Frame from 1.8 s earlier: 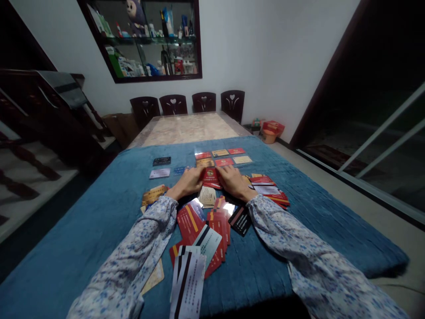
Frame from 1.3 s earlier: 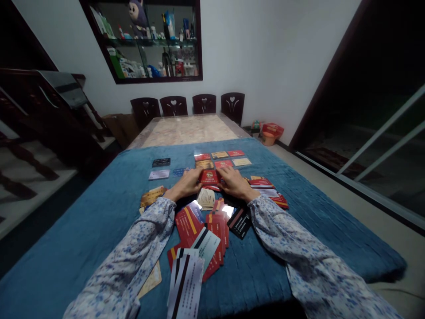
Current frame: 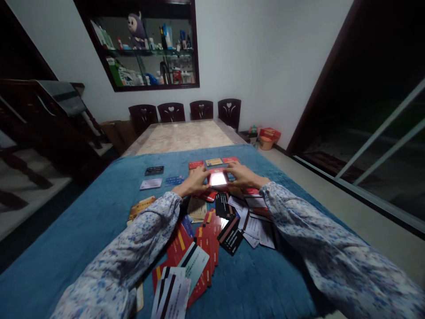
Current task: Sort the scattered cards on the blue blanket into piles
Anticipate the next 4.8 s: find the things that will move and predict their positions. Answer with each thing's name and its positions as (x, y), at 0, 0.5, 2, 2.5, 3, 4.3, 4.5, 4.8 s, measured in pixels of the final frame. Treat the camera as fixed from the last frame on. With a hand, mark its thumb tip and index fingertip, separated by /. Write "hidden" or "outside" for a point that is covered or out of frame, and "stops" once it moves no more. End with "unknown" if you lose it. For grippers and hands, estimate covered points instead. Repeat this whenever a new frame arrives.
red card with gold emblem: (218, 179) (226, 168) (232, 156) stops
left hand: (210, 186)/(211, 179) (217, 177)/(217, 172) (226, 163)/(224, 161) (225, 164)/(223, 163) (225, 164)/(223, 163) (228, 159)/(229, 162) (228, 163)/(229, 165) (228, 165)/(230, 170)
right hand: (227, 184)/(224, 177) (234, 174)/(231, 170) (238, 161)/(236, 158) (239, 162)/(235, 161) (239, 162)/(234, 162) (246, 158)/(241, 160) (248, 160)/(243, 162) (252, 166)/(246, 168)

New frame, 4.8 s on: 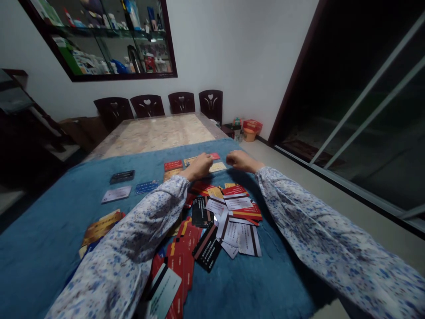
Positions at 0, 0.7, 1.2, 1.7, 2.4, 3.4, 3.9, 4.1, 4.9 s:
pale lavender card with magnetic stripe: (238, 202) (238, 202) (238, 202) (236, 202) (232, 197) (228, 184) (227, 181) (227, 181) (222, 183)
left hand: (208, 165)/(210, 169) (217, 185)/(217, 186) (221, 192)/(224, 195) (229, 205)/(228, 202) (227, 199)/(222, 203) (212, 186)/(217, 189) (212, 186)/(216, 189) (212, 185)/(217, 187) (213, 188)/(220, 177)
right hand: (232, 164)/(227, 166) (239, 178)/(235, 181) (240, 191)/(239, 193) (243, 203)/(238, 199) (237, 200)/(234, 195) (237, 183)/(234, 184) (236, 179)/(235, 180) (234, 178)/(232, 177) (226, 180)/(222, 181)

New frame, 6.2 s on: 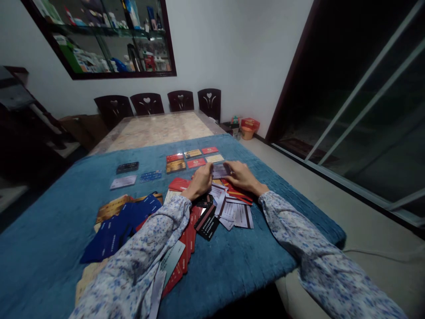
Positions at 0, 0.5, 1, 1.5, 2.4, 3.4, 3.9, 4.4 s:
pale lavender card with magnetic stripe: (220, 169) (221, 169) (220, 171) (219, 172) (184, 177) (118, 187) (98, 187) (93, 186)
left hand: (208, 175)/(214, 169) (212, 178)/(215, 168) (212, 179)/(214, 173) (212, 179)/(212, 175) (185, 183)/(187, 175) (140, 191)/(142, 184) (122, 192)/(126, 187) (116, 193)/(120, 188)
right hand: (226, 176)/(222, 165) (227, 176)/(224, 164) (231, 177)/(225, 168) (231, 177)/(226, 172) (203, 179)/(202, 176) (162, 185)/(161, 179) (146, 187)/(146, 181) (140, 189)/(139, 181)

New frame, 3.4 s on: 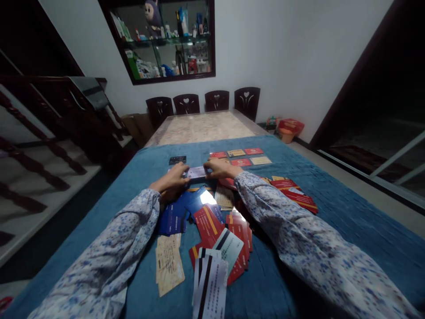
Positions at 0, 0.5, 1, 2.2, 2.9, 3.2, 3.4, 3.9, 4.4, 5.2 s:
pale lavender card with magnetic stripe: (196, 172) (180, 171) (173, 170) (173, 170) (177, 171) stops
left hand: (188, 180)/(189, 174) (175, 178)/(176, 174) (169, 178)/(170, 175) (166, 179)/(171, 175) (166, 178)/(171, 171) (173, 174)/(178, 169) (178, 174)/(183, 169) (199, 178)/(203, 174) (221, 184)/(225, 182) (218, 187)/(221, 190)
right hand: (208, 178)/(206, 172) (193, 177)/(192, 172) (187, 178)/(185, 172) (184, 176)/(183, 171) (188, 168)/(188, 165) (198, 160)/(196, 162) (207, 159)/(205, 162) (229, 167)/(227, 171) (233, 181)/(236, 181) (232, 189)/(234, 188)

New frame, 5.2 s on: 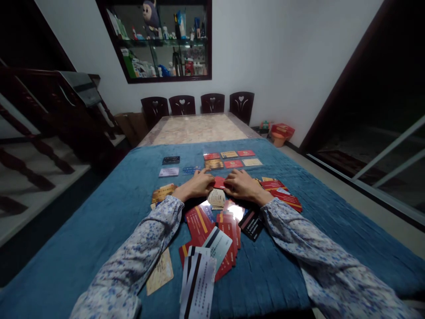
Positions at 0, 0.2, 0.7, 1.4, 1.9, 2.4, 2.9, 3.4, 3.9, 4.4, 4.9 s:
red card with gold emblem: (219, 183) (219, 182) (219, 181) (219, 178) (218, 178) (217, 177) (218, 176) (219, 177) (220, 176) (227, 171) (236, 167)
left hand: (210, 187)/(213, 190) (211, 188)/(214, 189) (211, 187)/(211, 192) (208, 177)/(215, 178) (208, 178)/(214, 174) (207, 182)/(213, 175) (209, 184)/(214, 171) (208, 183)/(214, 170) (210, 184)/(212, 176) (218, 179)/(221, 172) (227, 174)/(229, 168)
right hand: (224, 189)/(226, 189) (224, 188)/(227, 191) (224, 186)/(227, 189) (228, 175)/(225, 176) (229, 180)/(224, 173) (226, 182)/(223, 171) (227, 184)/(223, 170) (229, 183)/(224, 173) (227, 183)/(226, 174) (236, 179)/(235, 173) (243, 172)/(244, 169)

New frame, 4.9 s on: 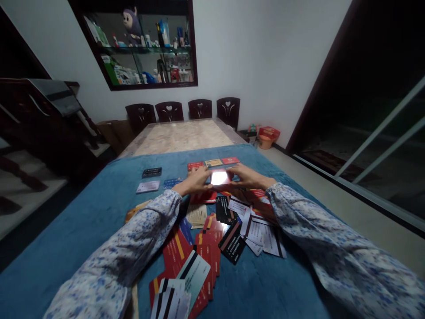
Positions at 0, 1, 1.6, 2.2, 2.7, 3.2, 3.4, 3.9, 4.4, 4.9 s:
red card with gold emblem: (220, 178) (230, 162) stops
left hand: (211, 186)/(213, 179) (223, 169)/(222, 166) (226, 165)/(223, 162) (225, 164)/(222, 163) (225, 164)/(223, 163) (226, 164)/(225, 163) (225, 163)/(225, 161) (222, 165)/(224, 162) (223, 172)/(226, 170) (231, 186)/(234, 181)
right hand: (227, 183)/(228, 179) (237, 167)/(236, 165) (238, 163)/(236, 160) (238, 163)/(235, 161) (238, 161)/(234, 159) (238, 161)/(233, 160) (237, 160)/(233, 160) (238, 162)/(236, 159) (245, 162)/(241, 164) (250, 172)/(245, 174)

